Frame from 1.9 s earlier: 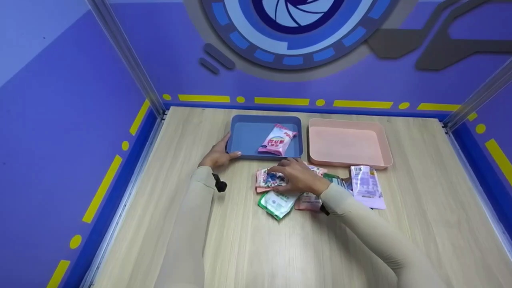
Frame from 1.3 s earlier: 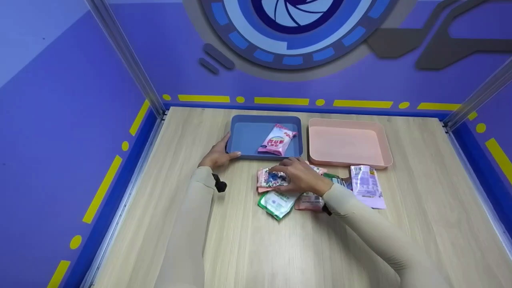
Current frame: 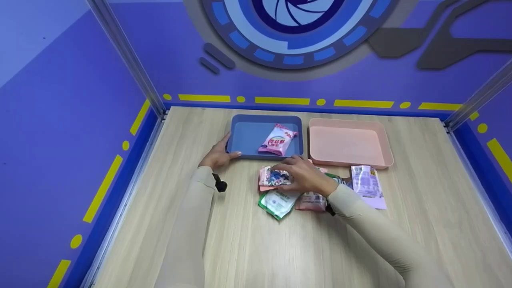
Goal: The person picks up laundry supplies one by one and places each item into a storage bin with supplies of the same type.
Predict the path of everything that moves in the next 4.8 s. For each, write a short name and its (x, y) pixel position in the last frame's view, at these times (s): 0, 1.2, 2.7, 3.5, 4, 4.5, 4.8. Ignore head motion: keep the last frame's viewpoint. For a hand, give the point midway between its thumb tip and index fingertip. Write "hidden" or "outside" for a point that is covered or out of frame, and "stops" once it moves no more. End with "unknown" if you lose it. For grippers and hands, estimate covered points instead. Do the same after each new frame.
light pink detergent pouch with blue floral print: (280, 177) (281, 170) (281, 157) (277, 149) (273, 145) (270, 141) (269, 140)
right hand: (277, 182) (278, 176) (279, 162) (275, 154) (271, 151) (268, 147) (267, 146)

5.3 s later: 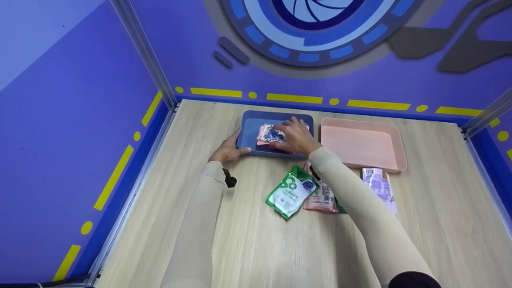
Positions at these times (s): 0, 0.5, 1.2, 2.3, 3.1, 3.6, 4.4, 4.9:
right hand: (274, 141) (273, 140) (271, 141) (268, 144) (269, 142) (271, 144) (271, 153) (272, 164)

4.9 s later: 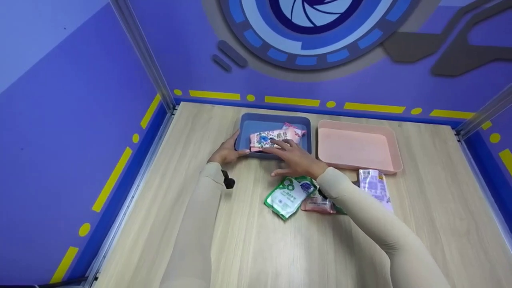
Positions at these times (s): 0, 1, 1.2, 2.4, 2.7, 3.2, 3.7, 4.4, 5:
right hand: (270, 165) (277, 179) (277, 182) (282, 198) (285, 201) (287, 204) unknown

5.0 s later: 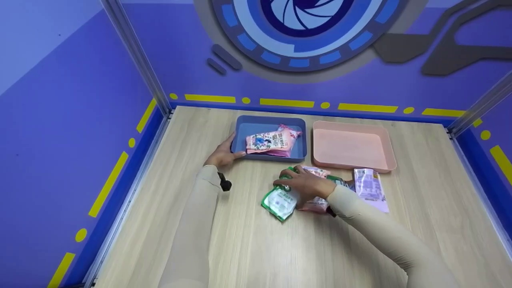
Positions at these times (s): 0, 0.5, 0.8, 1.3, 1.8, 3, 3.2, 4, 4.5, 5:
green and white detergent pouch: (286, 196) (286, 196) (286, 196) (286, 196) (286, 195) (289, 195) (289, 195) (291, 191) (292, 189) (292, 184)
right hand: (288, 199) (289, 199) (289, 200) (290, 200) (291, 200) (293, 200) (293, 200) (295, 196) (296, 193) (295, 188)

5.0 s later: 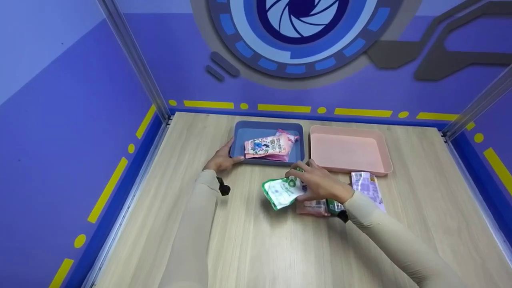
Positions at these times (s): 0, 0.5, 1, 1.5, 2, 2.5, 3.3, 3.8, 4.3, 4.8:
green and white detergent pouch: (290, 188) (291, 182) (293, 175) (291, 169) (291, 166) (289, 161) (286, 153) (283, 147) (281, 142) (277, 139)
right hand: (293, 192) (293, 186) (294, 179) (293, 173) (293, 169) (290, 166) (288, 157) (285, 151) (281, 146) (278, 144)

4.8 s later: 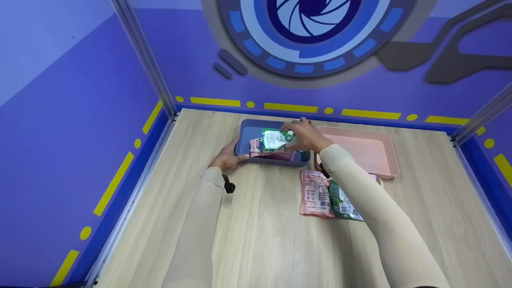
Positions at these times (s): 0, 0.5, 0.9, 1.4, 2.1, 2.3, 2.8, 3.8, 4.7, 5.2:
green and white detergent pouch: (283, 138) (279, 136) (276, 135) (273, 133) (270, 136) (270, 137) (269, 136) stops
right hand: (284, 143) (280, 141) (276, 140) (275, 137) (272, 141) (272, 141) (272, 143) (273, 144) (283, 155) (295, 161)

